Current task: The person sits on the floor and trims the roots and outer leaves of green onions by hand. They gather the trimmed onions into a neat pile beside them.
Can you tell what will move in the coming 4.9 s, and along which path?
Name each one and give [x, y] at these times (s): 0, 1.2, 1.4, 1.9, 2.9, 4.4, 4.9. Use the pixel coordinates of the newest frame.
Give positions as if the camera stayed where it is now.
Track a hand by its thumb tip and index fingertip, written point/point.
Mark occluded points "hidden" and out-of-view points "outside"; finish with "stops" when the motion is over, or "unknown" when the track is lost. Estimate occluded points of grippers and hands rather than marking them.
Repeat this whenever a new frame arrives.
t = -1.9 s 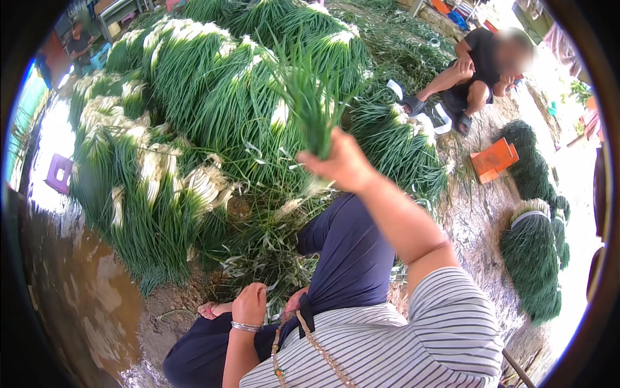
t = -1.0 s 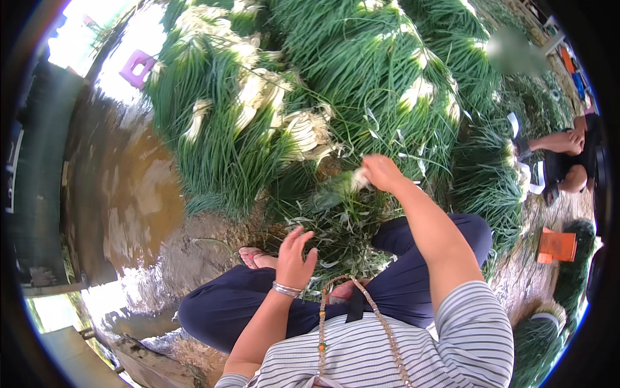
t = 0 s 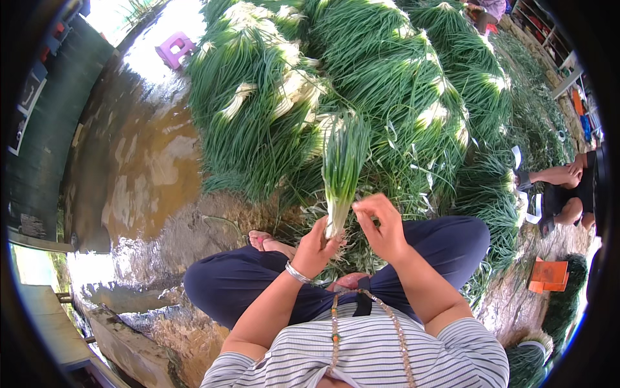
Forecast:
bunch of green onions: [342, 175] [354, 165] [326, 172] [319, 168] [310, 164] [317, 163] [322, 167]
left hand: [336, 238]/[334, 218] [318, 217]/[320, 216] [326, 219]/[323, 214] [314, 220]/[303, 209] [292, 210]/[299, 212] [309, 217]/[305, 207] [314, 218]/[311, 210]
right hand: [355, 215]/[354, 206] [348, 214]/[343, 209] [347, 216]/[350, 214] [345, 215]/[347, 212] [327, 223]/[322, 218] [344, 202]/[338, 195] [344, 197]/[342, 191]

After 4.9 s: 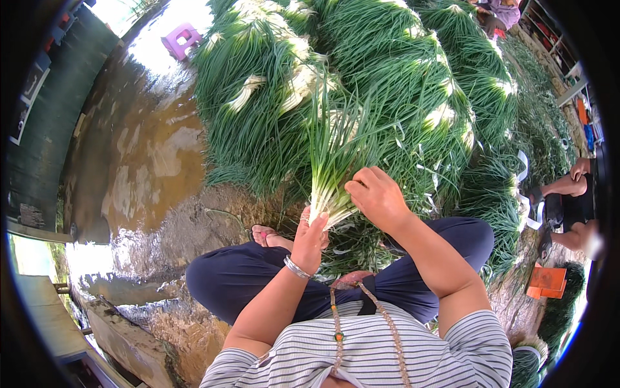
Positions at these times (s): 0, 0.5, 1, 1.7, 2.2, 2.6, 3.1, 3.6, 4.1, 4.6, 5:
bunch of green onions: [334, 163] [338, 162] [331, 160] [335, 163] [340, 165] [344, 168] [354, 178] [350, 180] [350, 198] [313, 168] [344, 198]
left hand: [324, 214]/[320, 205] [318, 211]/[320, 205] [312, 208]/[317, 207] [313, 209]/[326, 205] [316, 207]/[330, 204] [323, 214]/[330, 207] [334, 217]/[332, 204] [334, 219]/[326, 200] [329, 218]/[327, 200] [333, 228]/[325, 227] [338, 245]/[338, 239]
right hand: [355, 194]/[354, 188] [354, 199]/[348, 192] [354, 194]/[343, 184] [358, 184]/[347, 179] [359, 189]/[355, 181] [346, 207]/[342, 195] [340, 218]/[339, 217] [341, 213]/[344, 211] [340, 222]/[342, 233] [437, 202]/[420, 201] [363, 221]/[349, 217]

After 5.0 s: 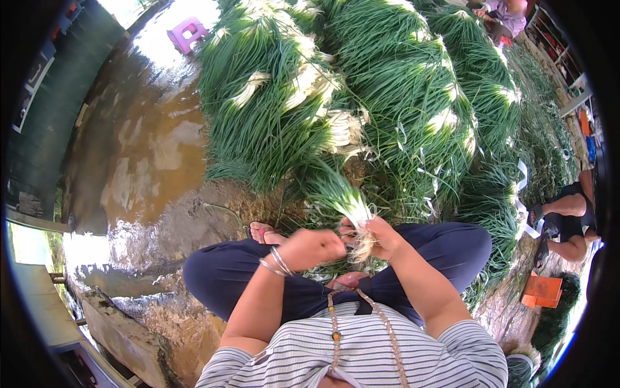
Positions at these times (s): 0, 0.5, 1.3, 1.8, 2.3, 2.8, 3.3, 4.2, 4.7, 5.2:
bunch of green onions: [344, 199] [318, 198] [296, 183] [320, 190] [333, 184] [322, 185] [373, 187] [483, 195] hidden hidden
left hand: [336, 245]/[336, 239] [321, 208]/[334, 201] [276, 203]/[312, 188] [308, 215]/[331, 214] [335, 237]/[346, 223] [337, 235]/[342, 212] [353, 254]/[362, 224] [209, 134]/[215, 122] [206, 153]/[210, 153] [283, 198]/[287, 199]
right hand: [361, 222]/[347, 218] [349, 273]/[344, 282] [402, 229]/[399, 224] [335, 241]/[332, 216] [375, 165]/[373, 157] [425, 173]/[428, 157] [390, 204]/[359, 188] [480, 189]/[485, 173] [355, 166]/[350, 155] [359, 185]/[359, 184]

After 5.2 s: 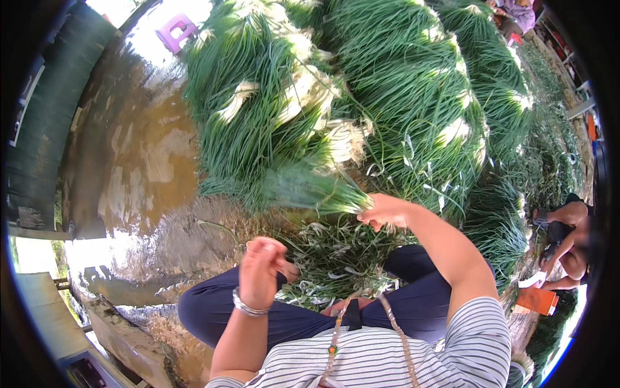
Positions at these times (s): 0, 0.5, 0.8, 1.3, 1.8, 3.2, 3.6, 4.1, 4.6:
bunch of green onions: [323, 192] [345, 208] [352, 209] [327, 210] [340, 213] [343, 229] [333, 225] [371, 217] [341, 207]
left hand: [274, 247]/[278, 248] [325, 266]/[345, 269] [330, 270]/[341, 263] [315, 256]/[319, 251] [324, 260]/[313, 250] [319, 264]/[315, 238] [313, 254]/[304, 232] [335, 275]/[329, 251] [321, 264]/[332, 258]
right hand: [359, 218]/[360, 214] [337, 271]/[318, 240] [339, 261]/[327, 246] [331, 278]/[339, 277] [346, 269]/[347, 256] [316, 277]/[318, 270] [333, 326]/[338, 320] [343, 248]/[329, 233] [326, 262]/[312, 248]

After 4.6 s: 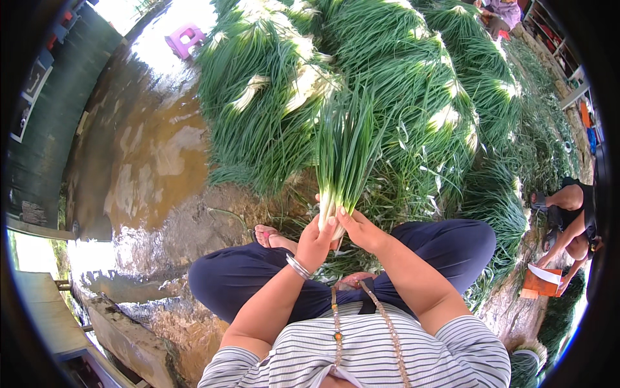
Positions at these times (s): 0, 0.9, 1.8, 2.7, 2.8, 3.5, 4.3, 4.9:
bunch of green onions: [344, 165] [321, 163] [322, 165] [327, 168] [327, 168] [328, 165] [342, 169] [360, 188]
left hand: [329, 216]/[338, 216] [318, 211]/[318, 210] [310, 210]/[313, 203] [321, 211]/[318, 208] [321, 211]/[319, 208] [327, 211]/[319, 210] [334, 216]/[316, 218] [347, 235]/[329, 226]
right hand: [334, 214]/[320, 207] [342, 207]/[341, 200] [323, 235]/[332, 233] [350, 192]/[338, 188] [350, 192]/[339, 188] [344, 205]/[339, 198] [346, 221]/[346, 209] [337, 220]/[333, 225]

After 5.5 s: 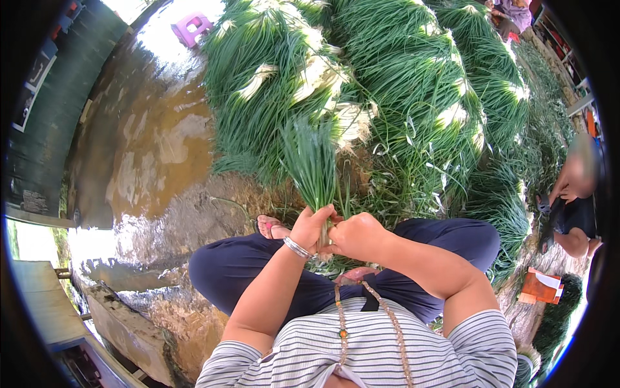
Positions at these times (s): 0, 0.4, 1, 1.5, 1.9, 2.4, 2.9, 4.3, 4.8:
bunch of green onions: [314, 177] [280, 164] [283, 168] [308, 154] [313, 153] [374, 174] [362, 174] [351, 171] [352, 168]
left hand: [330, 204]/[332, 204] [303, 186]/[308, 180] [311, 191]/[312, 177] [323, 216]/[336, 191] [332, 214]/[331, 201] [335, 229]/[350, 192] [362, 237]/[363, 232] [355, 230]/[352, 217] [354, 228]/[350, 210]
right hand: [326, 249]/[344, 238] [335, 283]/[351, 278] [321, 248]/[332, 244] [365, 210]/[363, 180] [432, 124]/[429, 128] [376, 189]/[358, 166] [438, 151]/[450, 136] [382, 180]/[386, 171] [366, 192]/[372, 179]

